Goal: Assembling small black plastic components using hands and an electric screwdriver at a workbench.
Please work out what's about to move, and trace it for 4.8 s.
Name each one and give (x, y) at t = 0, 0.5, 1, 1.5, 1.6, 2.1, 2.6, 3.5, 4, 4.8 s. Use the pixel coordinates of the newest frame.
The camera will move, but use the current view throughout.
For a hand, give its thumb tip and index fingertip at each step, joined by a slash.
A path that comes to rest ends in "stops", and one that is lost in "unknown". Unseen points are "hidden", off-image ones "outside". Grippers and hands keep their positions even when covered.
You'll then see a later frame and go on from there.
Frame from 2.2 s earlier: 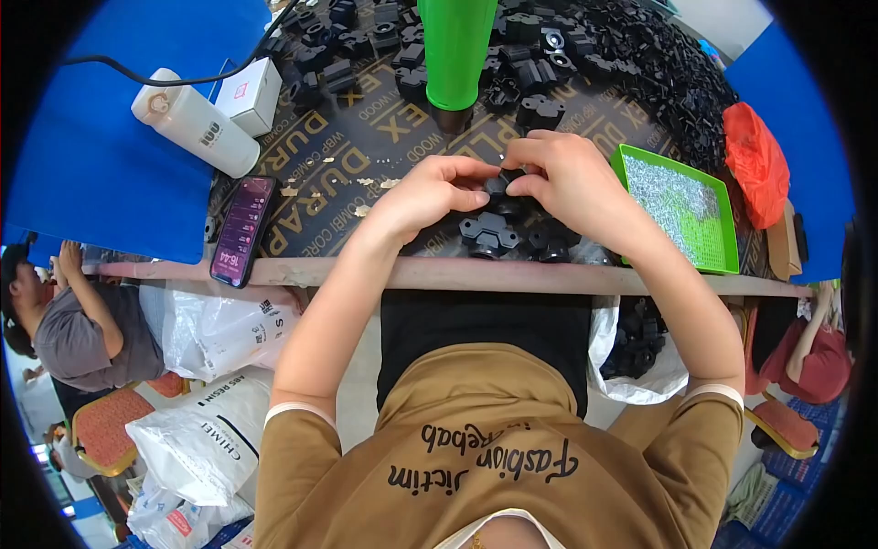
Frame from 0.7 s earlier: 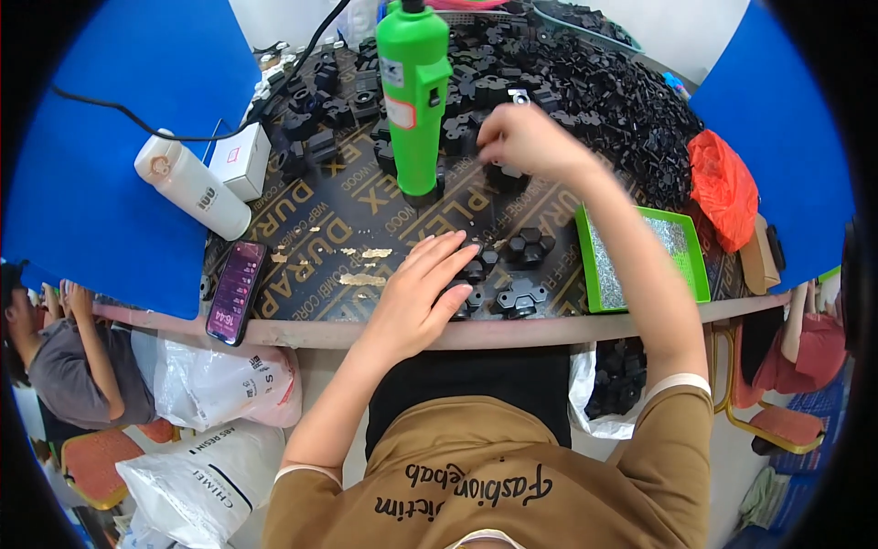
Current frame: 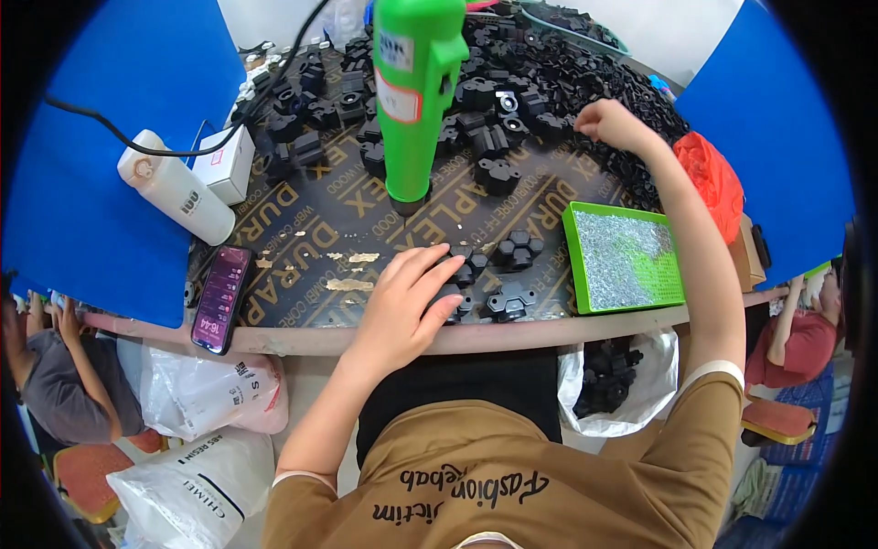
black plastic cover piece: hidden hidden (554, 279) (522, 286) (520, 285) (510, 293) (513, 289) (494, 296) (494, 296) hidden
black plastic cover piece: hidden hidden hidden hidden hidden hidden hidden (594, 137) (521, 290) (483, 283)
left hand: (458, 300)/(458, 261) (443, 335)/(439, 293) (448, 325)/(433, 279) (507, 334)/(482, 292) (500, 328)/(480, 293) (496, 321)/(482, 299) (505, 325)/(503, 291) (427, 315)/(408, 277) (468, 309)/(460, 274) (463, 325)/(433, 273)
right hand: (583, 131)/(576, 129) (590, 145)/(581, 136) (577, 259)/(568, 233) (543, 274)/(529, 266) (539, 271)/(526, 264) (517, 287)/(512, 275) (524, 281)/(532, 261) (596, 160)/(590, 127) (520, 321)/(527, 268) (488, 290)/(485, 268)

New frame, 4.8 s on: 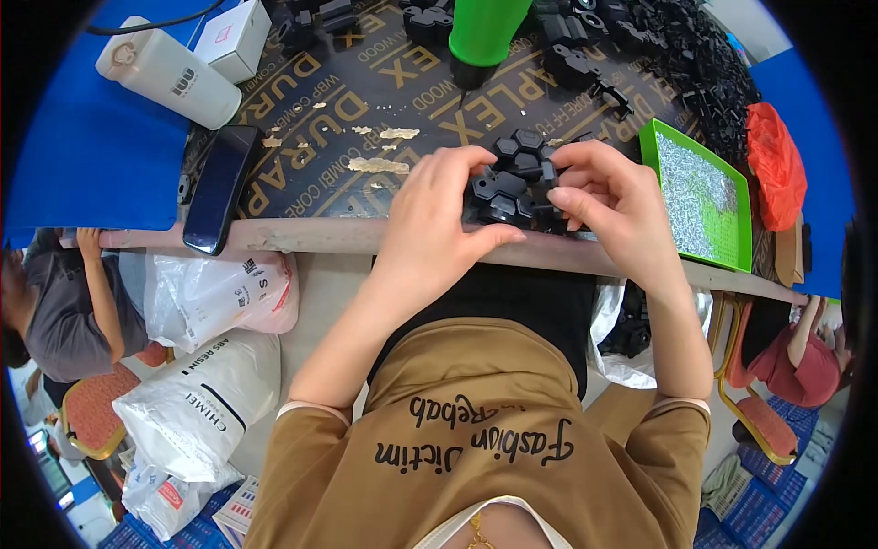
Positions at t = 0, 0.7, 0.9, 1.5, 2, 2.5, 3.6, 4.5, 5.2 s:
black plastic component: (499, 199) (489, 203) (497, 200) (530, 211) (512, 201) (522, 203) stops
black plastic component: (588, 152) (588, 152) (588, 152) (588, 152) (588, 152) (580, 155) (582, 158) (580, 174) (580, 174)
black plastic cover piece: (549, 184) (505, 191) (505, 188) hidden hidden hidden hidden hidden hidden
left hand: (515, 231)/(487, 160) (510, 230)/(482, 147) (495, 228)/(488, 196) (514, 241)/(551, 169) (504, 234)/(490, 205) (540, 158)/(542, 120) (531, 167)/(540, 137) (586, 190)/(594, 150) (660, 200)/(657, 191)
right hand: (555, 194)/(553, 166) (521, 191)/(534, 178) (518, 192)/(532, 176) (577, 238)/(586, 191) (585, 240)/(602, 200) (586, 169)/(566, 119) (587, 165)/(595, 143) (649, 205)/(656, 180) (674, 221)/(673, 212)

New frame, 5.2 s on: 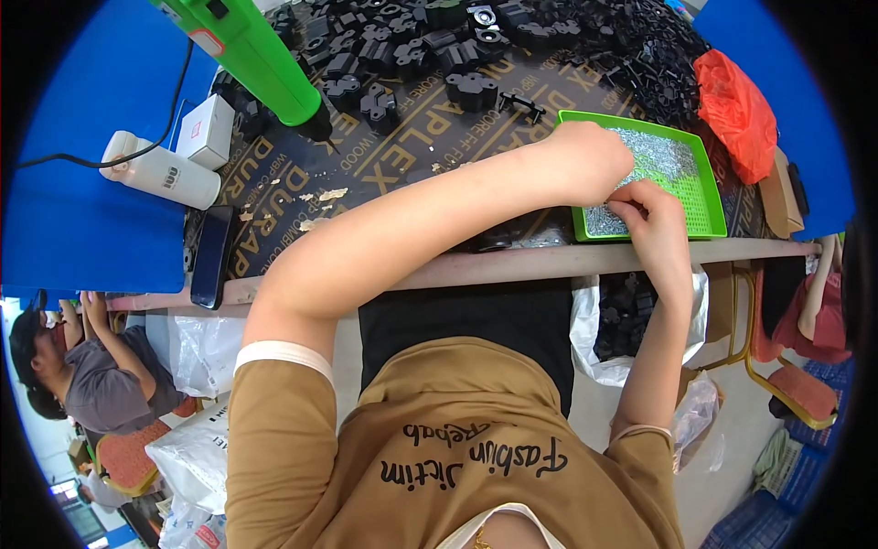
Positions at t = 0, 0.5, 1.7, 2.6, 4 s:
left hand: (597, 189)/(596, 181) (599, 195)/(599, 189) (432, 264)/(435, 264) (374, 236)/(386, 228) (616, 204)/(616, 198)
right hand: (619, 206)/(616, 197) (629, 201)/(625, 192) (521, 249)/(509, 221) (497, 224)/(496, 221) (642, 205)/(640, 199)

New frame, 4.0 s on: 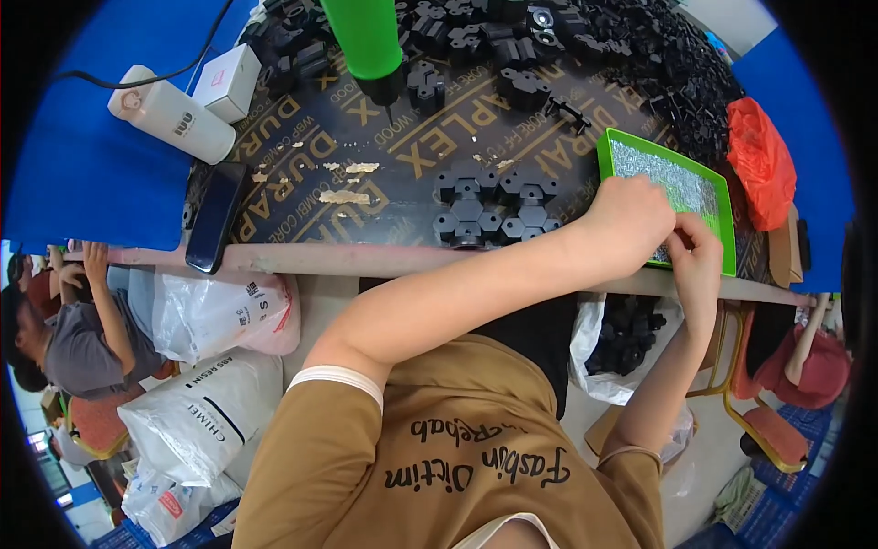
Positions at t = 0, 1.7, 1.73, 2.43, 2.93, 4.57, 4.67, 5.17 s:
left hand: (643, 228)/(644, 222) (511, 187)/(546, 165) (526, 186)/(557, 168) (636, 229)/(636, 225) (634, 214)/(638, 208) (443, 184)/(489, 144) (440, 191)/(487, 154) (629, 232)/(631, 225)
right hand: (665, 233)/(664, 226) (605, 203)/(591, 168) (622, 206)/(612, 173) (657, 233)/(656, 222) (646, 233)/(650, 222) (506, 186)/(504, 173) (512, 197)/(502, 177) (652, 239)/(651, 226)

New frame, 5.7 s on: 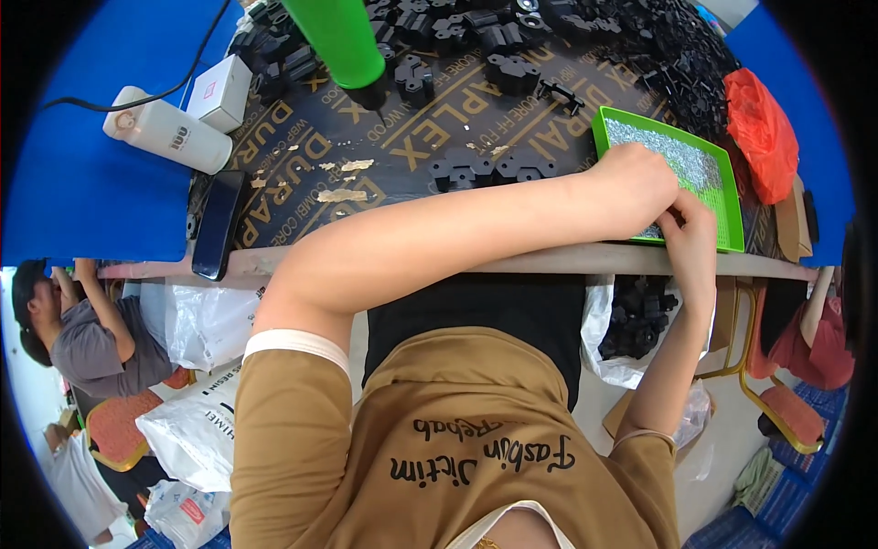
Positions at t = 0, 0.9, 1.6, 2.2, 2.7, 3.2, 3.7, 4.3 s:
green electric screwdriver: (339, 44) (339, 44) (339, 44) (339, 44) (339, 44) (557, 22) (580, 53) (566, 56)
left hand: (642, 200)/(643, 198) (419, 200)/(423, 159) (433, 221)/(466, 182) (437, 243)/(468, 211) (433, 236)/(447, 187) (471, 251)/(431, 191) (480, 242)/(445, 209) (480, 241)/(446, 206)
right hand: (657, 209)/(658, 200) (557, 210)/(552, 203) (524, 200)/(524, 196) (504, 216)/(508, 209) (459, 96)/(463, 13) outside (396, 84)/(379, 35) (381, 119)/(377, 80)

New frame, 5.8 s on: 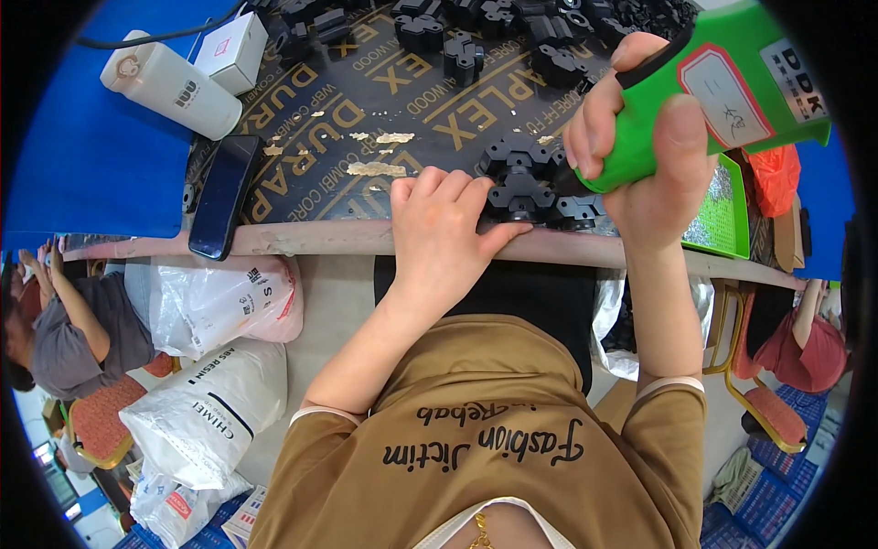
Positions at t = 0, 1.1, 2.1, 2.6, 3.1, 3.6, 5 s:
green electric screwdriver: (707, 103) (770, 156) (728, 138) (715, 118) (771, 186) (753, 168) (783, 208)
black plastic component: hidden (378, 187) (359, 181) stops
black plastic component: (578, 210) (578, 210) (572, 212) (573, 212) (577, 206) (577, 206) (383, 185)

